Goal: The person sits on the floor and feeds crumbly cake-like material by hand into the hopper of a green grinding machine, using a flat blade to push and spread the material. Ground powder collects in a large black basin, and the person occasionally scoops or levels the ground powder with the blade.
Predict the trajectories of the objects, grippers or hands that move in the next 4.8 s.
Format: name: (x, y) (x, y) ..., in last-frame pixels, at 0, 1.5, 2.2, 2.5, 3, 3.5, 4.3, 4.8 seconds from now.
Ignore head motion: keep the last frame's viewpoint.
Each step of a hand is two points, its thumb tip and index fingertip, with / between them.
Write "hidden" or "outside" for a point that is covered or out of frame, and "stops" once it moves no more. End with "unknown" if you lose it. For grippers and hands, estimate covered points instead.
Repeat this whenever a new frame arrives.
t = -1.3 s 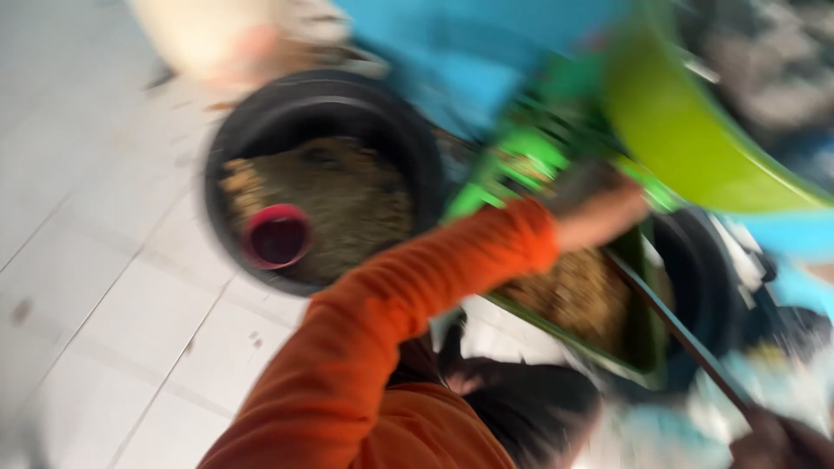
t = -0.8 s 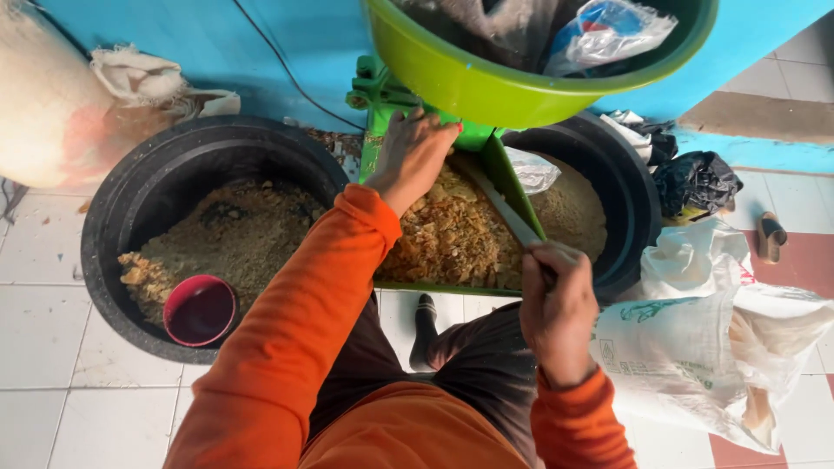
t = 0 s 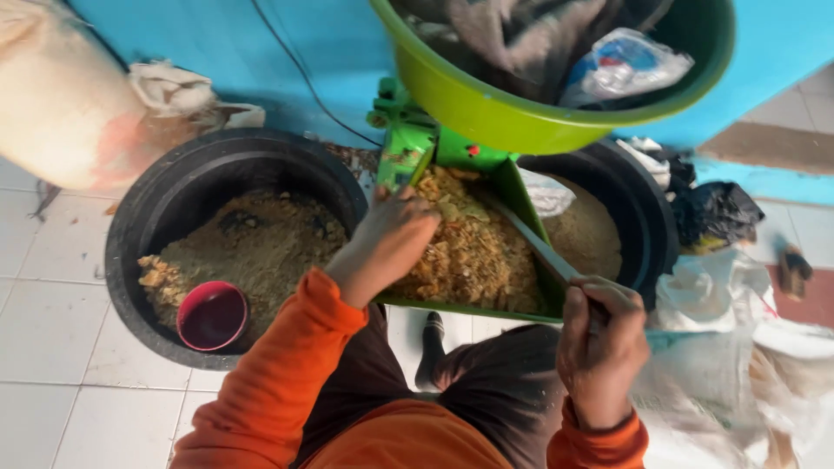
long flat blade: (534, 242) (557, 245) (588, 266) (590, 267) (588, 262) (588, 244) (586, 274) (572, 257)
left hand: (421, 231)/(427, 232) (462, 211)/(466, 214) (477, 197)/(475, 189) (483, 176)/(480, 179) (493, 183)/(495, 182) (493, 178)/(494, 175) (488, 179)/(488, 181) (483, 166)/(488, 168)
right hand: (579, 294)/(598, 294) (592, 294)/(608, 290) (640, 326)/(663, 326) (637, 325)/(660, 324) (648, 305)/(662, 297) (635, 257)/(618, 260) (643, 333)/(666, 330) (612, 300)/(628, 297)

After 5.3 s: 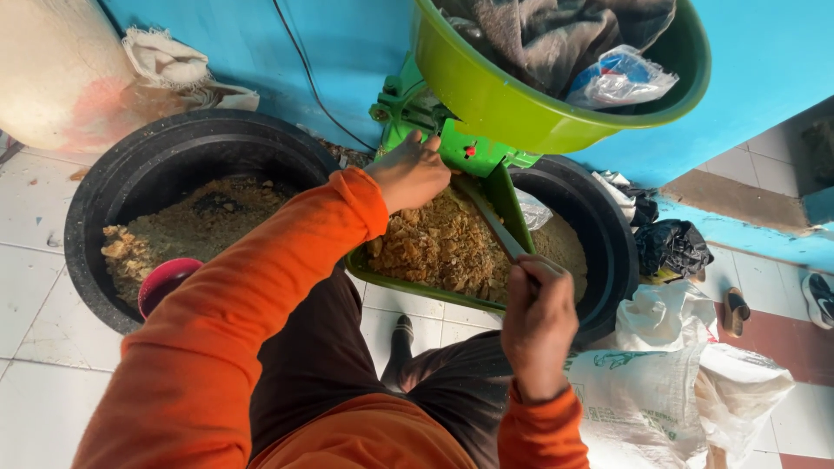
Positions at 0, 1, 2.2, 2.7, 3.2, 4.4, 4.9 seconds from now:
long flat blade: (499, 229) (546, 249) (512, 234) (508, 233) (496, 230) (477, 216) (472, 212)
left hand: (415, 181)/(409, 187) (455, 186)/(455, 185) (424, 183)/(420, 182) (416, 184)/(410, 185) (407, 174)/(404, 177) (432, 154)/(437, 160) (408, 204)/(389, 205)
right hand: (527, 275)/(540, 273) (598, 286)/(616, 289) (540, 285)/(554, 283) (540, 277)/(555, 278) (518, 276)/(534, 279) (518, 272)/(532, 272) (494, 269)/(508, 267)

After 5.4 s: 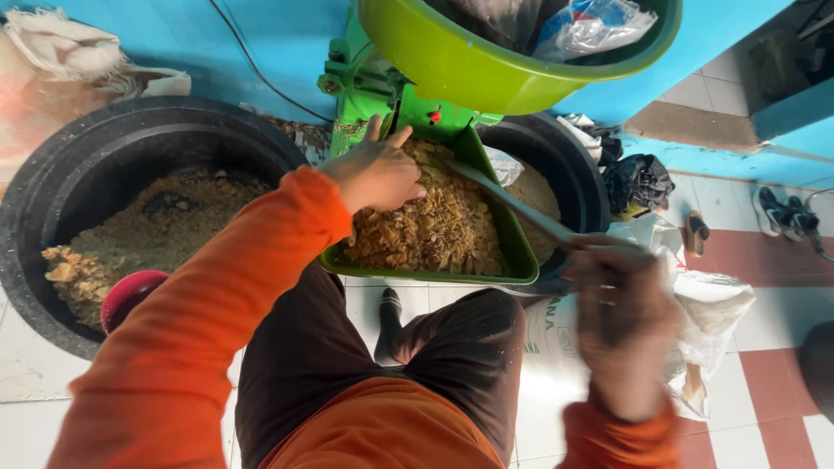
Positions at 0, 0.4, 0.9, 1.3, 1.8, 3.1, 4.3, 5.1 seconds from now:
long flat blade: (521, 208) (503, 205) (482, 198) (454, 202) (549, 222) (485, 196) (484, 203) (473, 195)
left hand: (418, 195)/(381, 195) (408, 177)/(387, 183) (418, 185)/(388, 188) (408, 188)/(393, 180) (409, 195)/(392, 190) (400, 201)/(390, 184) (397, 208)/(388, 189) (393, 202)/(388, 189)
right hand: (574, 258)/(589, 254) (542, 240)/(555, 239) (510, 243)/(520, 239) (478, 247)/(487, 243) (614, 264)/(629, 254) (508, 241)/(520, 238) (508, 259)/(522, 259) (490, 249)/(500, 245)

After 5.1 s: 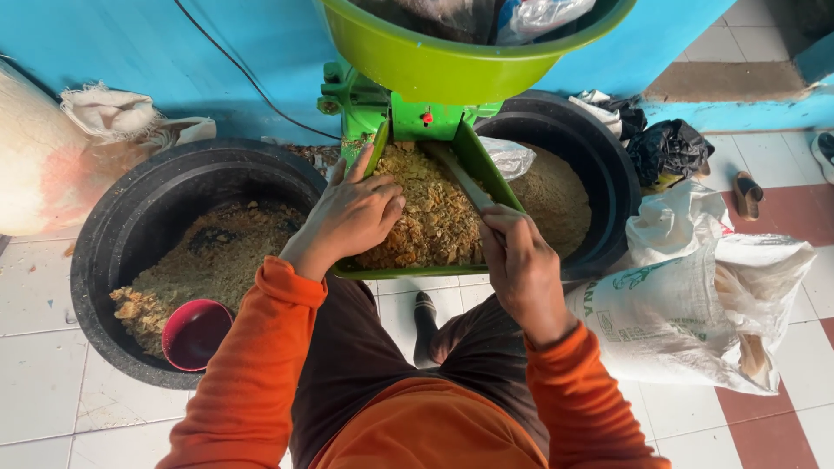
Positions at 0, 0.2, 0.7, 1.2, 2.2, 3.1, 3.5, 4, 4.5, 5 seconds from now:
long flat blade: (469, 185) (468, 197) (444, 185) (508, 208) (458, 186) (528, 218) (480, 206) stops
left hand: (400, 204)/(396, 192) (399, 206)/(395, 196) (394, 207)/(392, 196) (395, 207)/(395, 196) (410, 168)/(382, 183) (409, 191)/(408, 177) (397, 180)/(395, 176) (421, 207)/(400, 188) (421, 201)/(398, 155) (418, 198)/(400, 155)
right hand: (493, 235)/(503, 230) (487, 237)/(500, 232) (464, 234)/(472, 227) (562, 254)/(576, 249) (494, 238)/(502, 229) (612, 306)/(621, 305) (527, 273)/(535, 264) (584, 266)/(582, 264) (575, 261)/(573, 260) (574, 259)/(572, 258)

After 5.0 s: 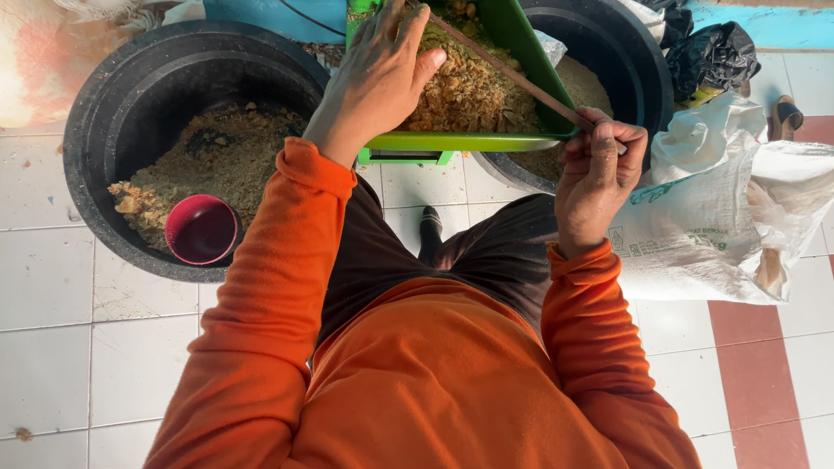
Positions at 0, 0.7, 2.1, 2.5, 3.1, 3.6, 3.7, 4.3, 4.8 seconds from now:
long flat blade: (508, 72) (516, 71) hidden (596, 91) (583, 78) (570, 65) (582, 76) (572, 70) (564, 65)
left hand: (438, 57)/(420, 2) (435, 56)/outside (532, 133)/(543, 129) (552, 131)/(553, 114) (550, 30)/(548, 26) (567, 23)/(563, 12) (572, 21)/(567, 12) (565, 28)/(561, 16) (581, 37)/(581, 29)
right hand: (611, 130)/(607, 131) (628, 135)/(624, 132) (521, 33)/(520, 28) (627, 83)/(624, 90) (544, 19)/(536, 18) (593, 54)/(584, 62) (612, 68)/(603, 76) outside (590, 57)/(579, 64)

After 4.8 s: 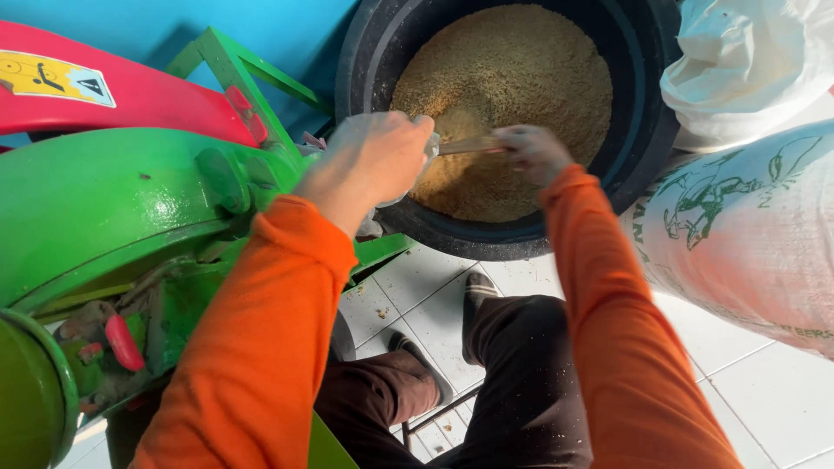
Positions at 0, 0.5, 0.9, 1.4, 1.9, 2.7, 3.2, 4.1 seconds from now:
long flat blade: (450, 149) (425, 154) (441, 150) (412, 158) (432, 178) (458, 204) (464, 167) (462, 189)
clear plastic spout sleeve: (410, 169) (386, 151) (393, 180) (387, 177) (387, 169) (368, 153) (371, 146) (373, 140)
left hand: (427, 154)/(423, 134) (424, 144)/(435, 133) (419, 138)/(423, 139) (409, 140)/(417, 138) (409, 148)/(412, 149) (405, 173)/(405, 173) (409, 167)/(407, 171) (439, 162)/(453, 162)
right hand: (474, 117)/(470, 126) (409, 133)/(412, 138) (458, 122)/(455, 137) (403, 128)/(402, 135) (371, 138)/(374, 142) (479, 213)/(484, 204) (471, 165)/(487, 161) (468, 188)/(488, 184)

